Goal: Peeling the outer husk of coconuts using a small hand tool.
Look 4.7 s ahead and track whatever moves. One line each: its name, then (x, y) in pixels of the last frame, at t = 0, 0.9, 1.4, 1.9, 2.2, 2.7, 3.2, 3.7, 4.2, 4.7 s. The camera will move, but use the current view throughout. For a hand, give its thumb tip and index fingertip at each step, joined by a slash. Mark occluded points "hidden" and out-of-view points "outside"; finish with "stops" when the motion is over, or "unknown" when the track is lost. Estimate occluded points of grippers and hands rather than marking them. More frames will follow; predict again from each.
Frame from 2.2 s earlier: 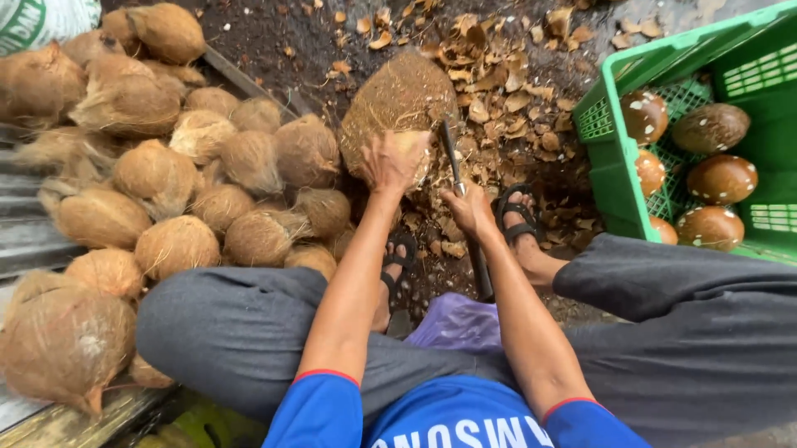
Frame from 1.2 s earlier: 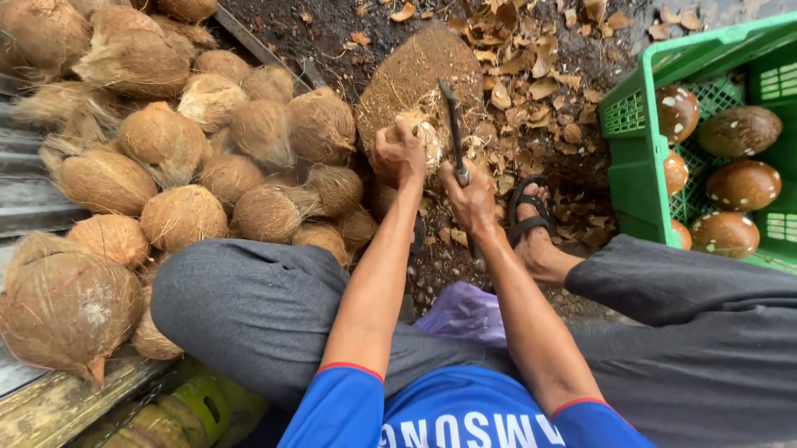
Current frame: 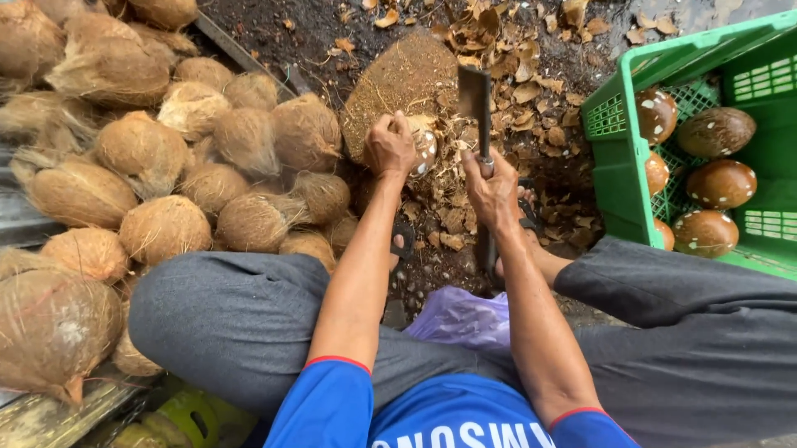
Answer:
small partly shelled coconut: (410, 146) (418, 142) (416, 147) (415, 145) (408, 146) (405, 149) (407, 148) (406, 145) (408, 152) (396, 156)
dark long-handled cleaver: (486, 163) (495, 154) (464, 176) (463, 191) (463, 180) (464, 183) (455, 184) (466, 164) (475, 165) (454, 189)
left hand: (398, 117)/(402, 130) (407, 118)/(411, 133) (413, 120)/(413, 136) (414, 118)/(406, 133) (398, 115)/(402, 127) (401, 127)/(403, 132) (416, 124)/(404, 131) (406, 119)/(389, 131) (399, 131)/(390, 139) (389, 129)/(381, 142)
right hand: (465, 150)/(469, 170) (468, 146)/(472, 178) (446, 174)/(460, 195) (441, 195)/(453, 205) (446, 176)/(454, 191) (446, 176)/(455, 201) (438, 183)/(444, 198) (449, 155)/(456, 173) (450, 159)/(455, 180) (432, 191)/(446, 205)

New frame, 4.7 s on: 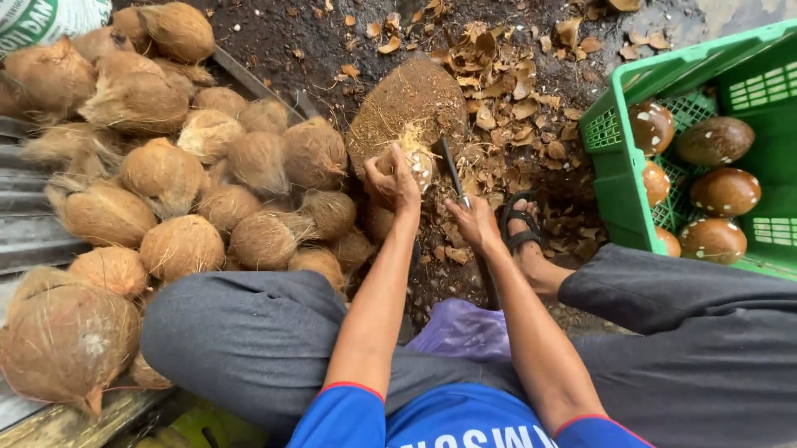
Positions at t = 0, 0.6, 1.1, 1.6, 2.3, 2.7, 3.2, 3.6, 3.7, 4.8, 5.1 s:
dark long-handled cleaver: (463, 200) (489, 177) (497, 170) (459, 188) (478, 180) (484, 177) (470, 176) (463, 199) (470, 199) (467, 185) (453, 204)
left hand: (401, 141)/(393, 154) (409, 131)/(410, 150) (407, 130)/(409, 147) (409, 126)/(413, 141) (410, 132)/(411, 141) (400, 140)/(401, 146) (394, 143)/(398, 148) (422, 140)/(396, 133) (416, 138)/(389, 132) (397, 145)/(389, 148) (394, 147)/(389, 147)
right hand: (442, 202)/(456, 216) (470, 174)/(476, 195) (475, 157)/(475, 184) (442, 184)/(450, 203) (454, 173)/(459, 196) (464, 167)/(467, 191) (449, 167)/(451, 190) (444, 200)/(454, 210) (455, 199)/(461, 208) (446, 178)/(454, 199) (434, 207)/(447, 225)

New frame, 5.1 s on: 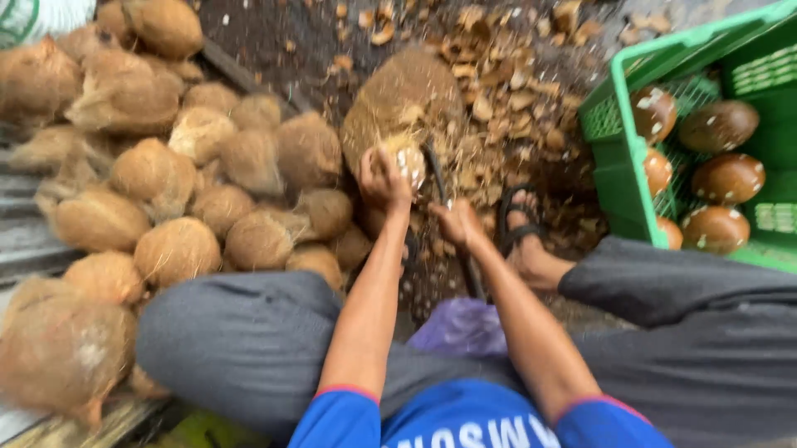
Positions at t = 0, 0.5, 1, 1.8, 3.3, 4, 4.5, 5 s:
small partly shelled coconut: (397, 165) (400, 168) (395, 170) (401, 157) (406, 152) (401, 161) (399, 153) (397, 162)
dark long-handled cleaver: (446, 203) (450, 201) (444, 208) (473, 173) (483, 164) (447, 191) (450, 196) (458, 183)
left hand: (383, 148)/(379, 148) (385, 150)/(379, 153) (378, 150)/(373, 154) (391, 123)/(394, 144) (395, 129)/(400, 139) (387, 138)/(392, 143) (392, 131)/(389, 135) (396, 138)/(385, 137)
right hand: (427, 207)/(440, 225) (431, 206)/(441, 218) (427, 213)/(436, 229) (452, 164)/(458, 182) (461, 155)/(469, 182) (428, 186)/(438, 207) (430, 196)/(440, 213) (437, 178)/(449, 198)

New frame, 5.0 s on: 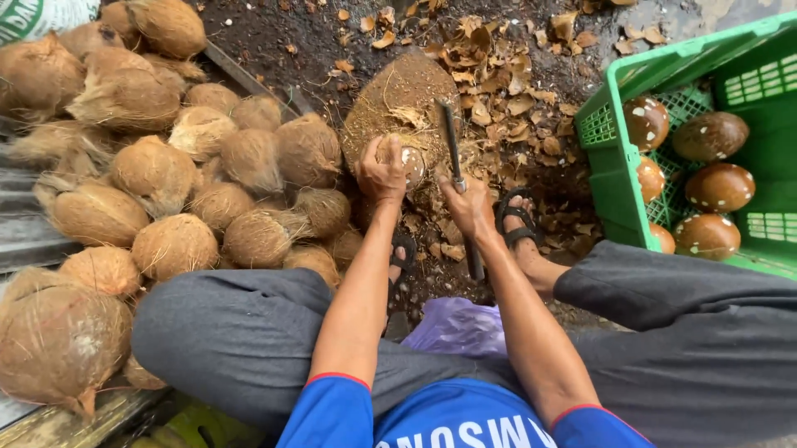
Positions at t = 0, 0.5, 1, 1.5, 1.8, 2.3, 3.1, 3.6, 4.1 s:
dark long-handled cleaver: (458, 183) (451, 179) (441, 196) (468, 183) (446, 191) (451, 193) (452, 177) (450, 186) (451, 178)
left hand: (396, 139)/(386, 139) (389, 139)/(386, 137) (391, 139)/(385, 138) (395, 140)/(380, 143) (386, 148)/(380, 146) (393, 150)/(381, 142) (364, 156)/(362, 156) (381, 143)/(365, 151) (403, 154)/(362, 162)
right hand: (437, 178)/(450, 199) (429, 171)/(436, 193) (423, 202)/(433, 218) (449, 177)/(457, 195) (428, 187)/(436, 203) (435, 202)/(450, 215) (432, 171)/(440, 191) (440, 190)/(443, 197) (436, 178)/(441, 184)

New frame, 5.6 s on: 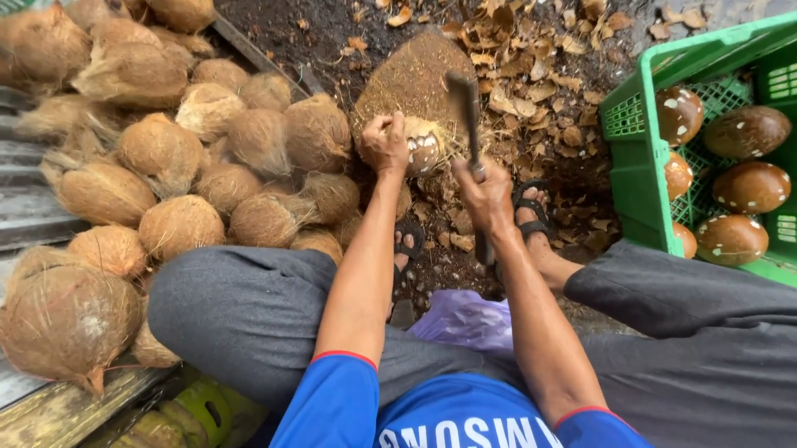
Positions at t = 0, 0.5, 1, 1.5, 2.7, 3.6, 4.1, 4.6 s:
small partly shelled coconut: (411, 146) (415, 146) (413, 144) (410, 144) (425, 136) (419, 139) (418, 141) (414, 145)
dark long-handled cleaver: (477, 169) (490, 167) (464, 178) (463, 187) (480, 163) (485, 160) (474, 174) (470, 170)
left hand: (399, 114)/(401, 123) (399, 115)/(401, 123) (405, 113)/(404, 123) (397, 118)/(395, 122) (411, 109)/(418, 114) (412, 107)/(408, 120) (418, 107)/(401, 118) (400, 118)/(402, 127)
right hand: (458, 159)/(466, 184) (467, 155)/(471, 180) (441, 181)/(455, 192) (448, 188)/(449, 203) (460, 149)/(462, 174) (464, 146)/(466, 171) (456, 171)/(461, 194) (451, 160)/(455, 183)

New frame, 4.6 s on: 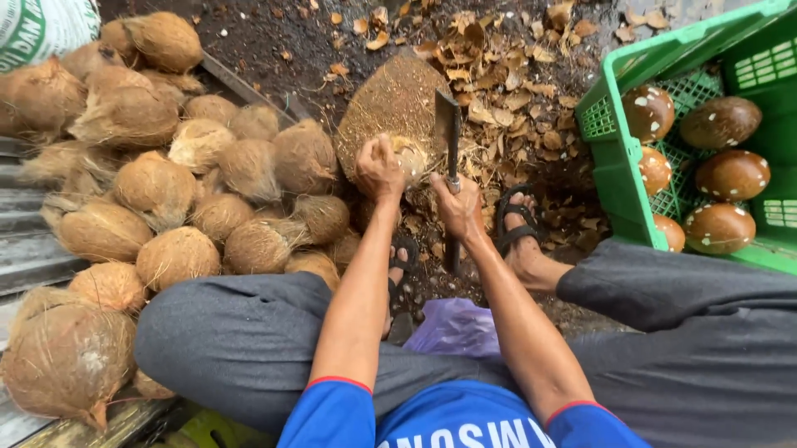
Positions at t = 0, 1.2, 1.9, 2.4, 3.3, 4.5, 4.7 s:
dark long-handled cleaver: (453, 183) (442, 197) (455, 194) (463, 181) (457, 177) (466, 166) (460, 178)
left hand: (382, 138)/(386, 146) (400, 134)/(385, 142) (387, 138)/(354, 154) (387, 124)/(392, 139) (388, 132)/(395, 140) (409, 147)/(393, 139) (380, 136)/(387, 144)
right hand: (434, 175)/(439, 196) (429, 203)/(434, 215) (438, 192)/(445, 210) (443, 170)/(455, 191) (453, 172)/(447, 184) (446, 166)/(450, 168) (441, 173)/(448, 183)

